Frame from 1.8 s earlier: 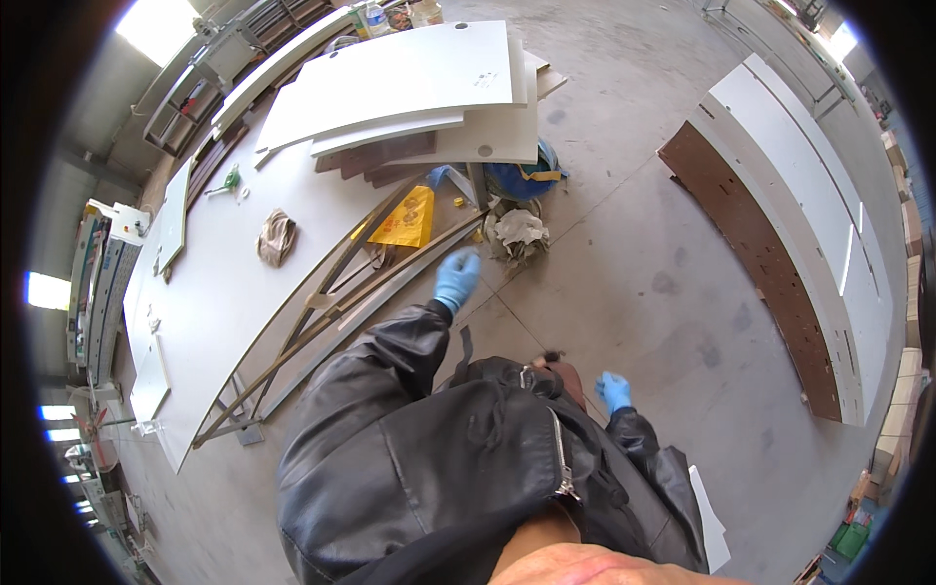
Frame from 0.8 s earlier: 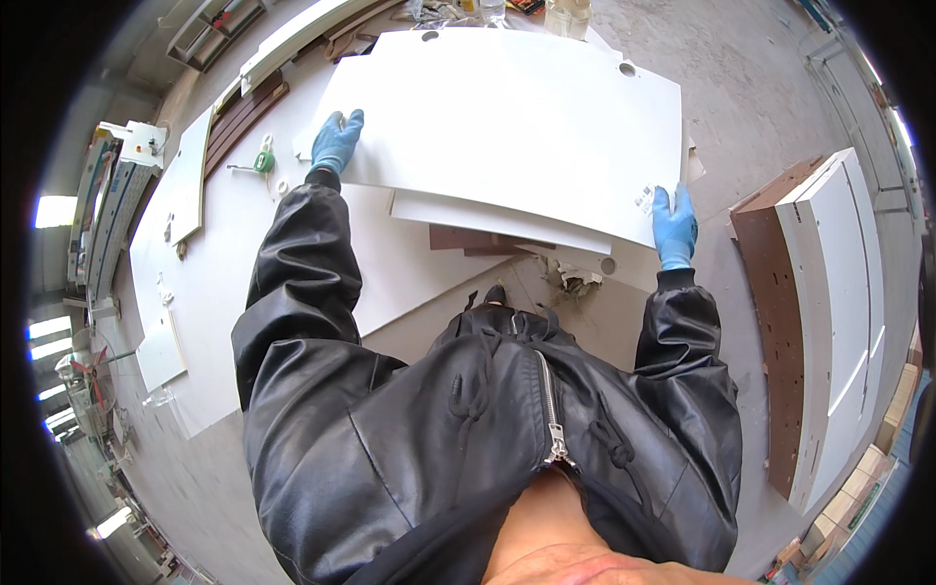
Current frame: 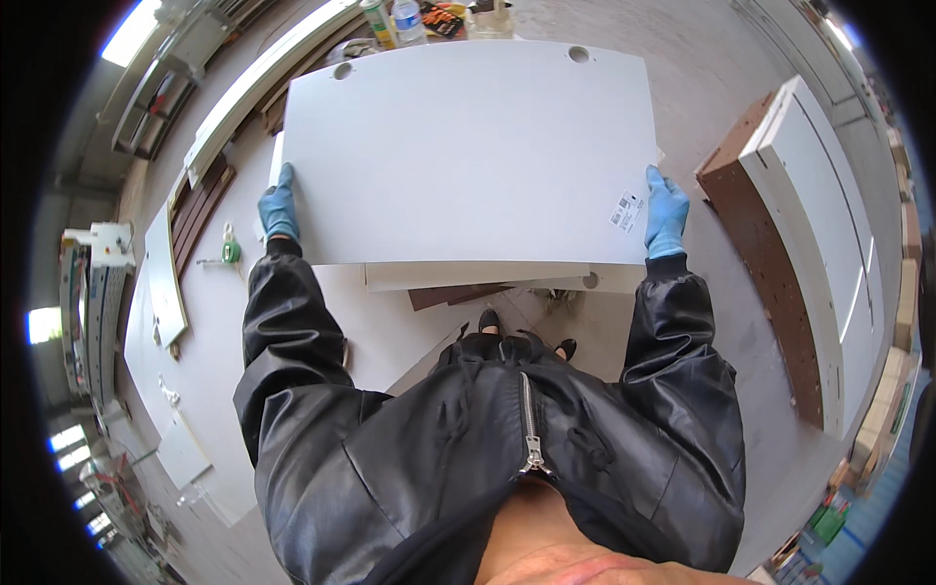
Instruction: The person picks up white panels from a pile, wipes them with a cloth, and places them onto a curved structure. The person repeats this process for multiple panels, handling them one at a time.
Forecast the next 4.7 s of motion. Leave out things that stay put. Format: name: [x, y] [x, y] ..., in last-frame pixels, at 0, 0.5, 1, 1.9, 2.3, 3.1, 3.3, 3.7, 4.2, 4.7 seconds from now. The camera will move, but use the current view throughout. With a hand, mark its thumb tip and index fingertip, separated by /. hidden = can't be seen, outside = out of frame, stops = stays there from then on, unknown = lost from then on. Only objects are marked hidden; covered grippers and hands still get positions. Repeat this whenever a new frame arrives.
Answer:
white panel with two round holes: [468, 154] [621, 198] [774, 294] [826, 280] [840, 290] [846, 288] [845, 292] [842, 294] [826, 283] [842, 289]
left hand: [288, 167]/[290, 191] [369, 99]/[372, 116] [699, 130]/[681, 146] [804, 172]/[792, 168] [828, 194]/[819, 191] [844, 226]/[837, 218] [846, 235]/[841, 226] [845, 242]/[845, 232] [864, 235]/[864, 219] [836, 241]/[831, 232]
right hand: [651, 167]/[642, 180] [723, 279]/[709, 294] [776, 374]/[763, 380] [806, 368]/[800, 369] [818, 368]/[811, 369] [820, 353]/[814, 347] [817, 352]/[811, 345] [811, 340]/[806, 334] [806, 338]/[799, 332] [816, 326]/[809, 327]

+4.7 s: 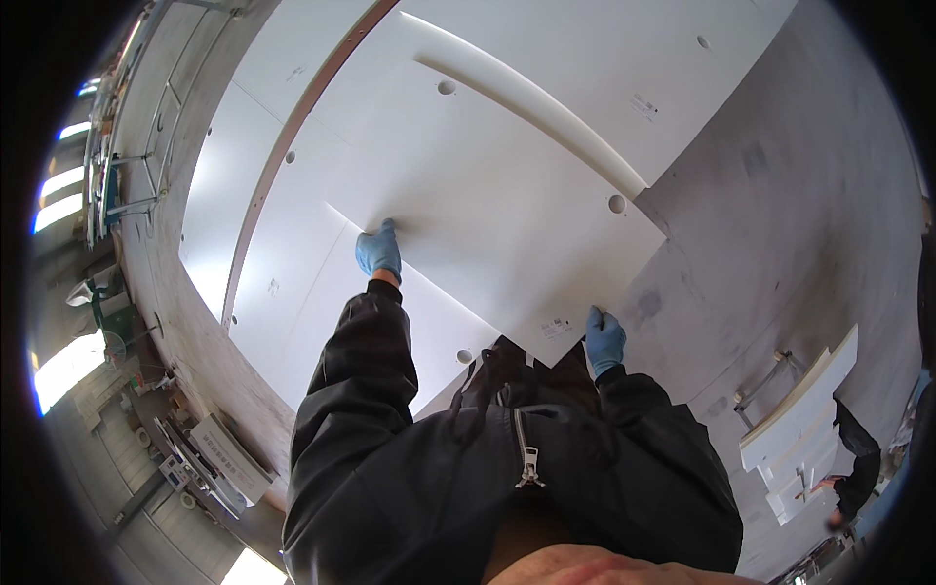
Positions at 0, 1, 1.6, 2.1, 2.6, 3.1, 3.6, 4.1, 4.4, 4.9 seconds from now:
white panel with two round holes: [494, 197] [477, 161] [474, 161] [473, 155] [471, 148] [471, 152] [470, 153] [481, 148] stops
left hand: [390, 220]/[381, 237] [369, 166]/[359, 182] [365, 160]/[354, 176] [404, 171]/[359, 178] [400, 171]/[364, 176] [405, 174]/[375, 179] [409, 174]/[375, 178] [457, 195]/[405, 180] stops
right hand: [594, 307]/[595, 322] [571, 264]/[581, 278] [568, 258]/[574, 276] [594, 226]/[605, 219] [590, 225]/[601, 221] [594, 227]/[597, 224] [596, 227]/[600, 221] [622, 198]/[641, 195] [627, 183]/[635, 182] [629, 184]/[632, 186]

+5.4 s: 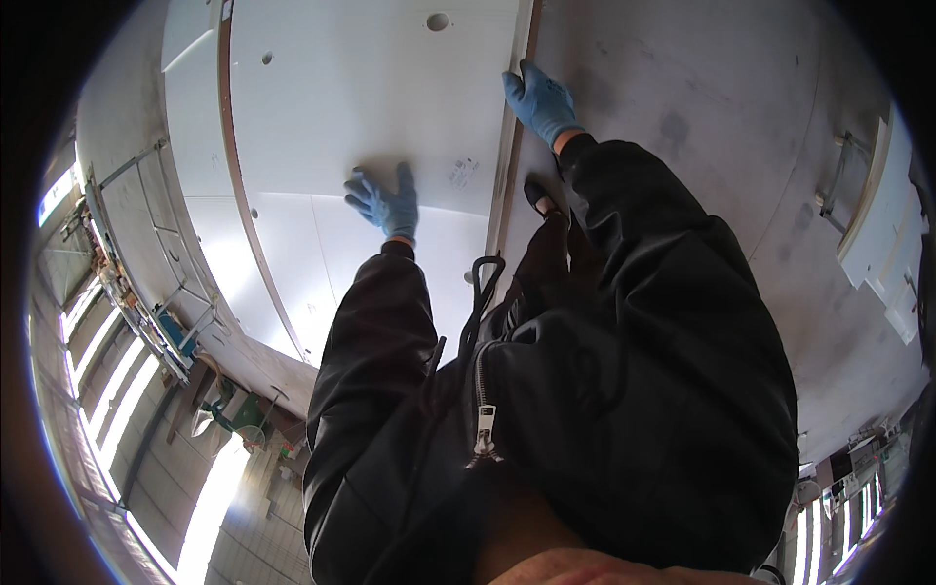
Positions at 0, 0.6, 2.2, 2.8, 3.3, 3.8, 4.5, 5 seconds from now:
left hand: [409, 168]/[358, 169] [495, 201]/[439, 182] [496, 198]/[438, 183] [498, 198]/[435, 182] [574, 267]/[561, 232] [669, 259]/[666, 224] [803, 216]/[789, 195] [781, 239]/[769, 236]
right hand: [507, 75]/[523, 70] [533, 189]/[548, 179] [572, 237]/[582, 220] [579, 275]/[588, 272] [645, 267]/[647, 261] [718, 324]/[712, 323] [793, 267]/[787, 266] [821, 248]/[815, 250]

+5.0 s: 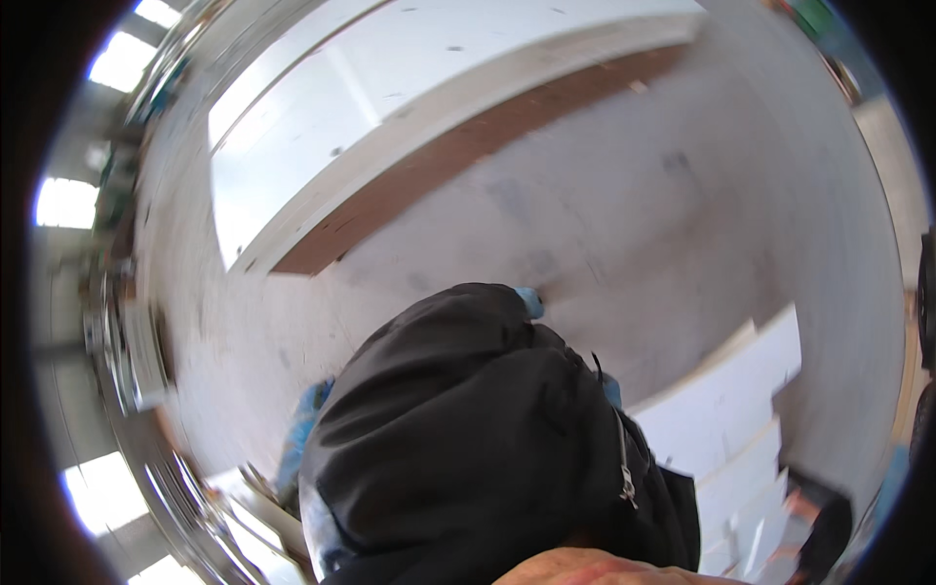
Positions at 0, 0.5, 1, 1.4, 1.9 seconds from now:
left hand: [544, 314]/[535, 314] [608, 343]/[595, 336] [638, 319]/[627, 308] [663, 313]/[655, 301] [664, 387]/[661, 376]
right hand: [594, 375]/[588, 380] [615, 410]/[607, 414] [616, 416]/[605, 418] [601, 430]/[588, 428] [585, 438]/[573, 432]

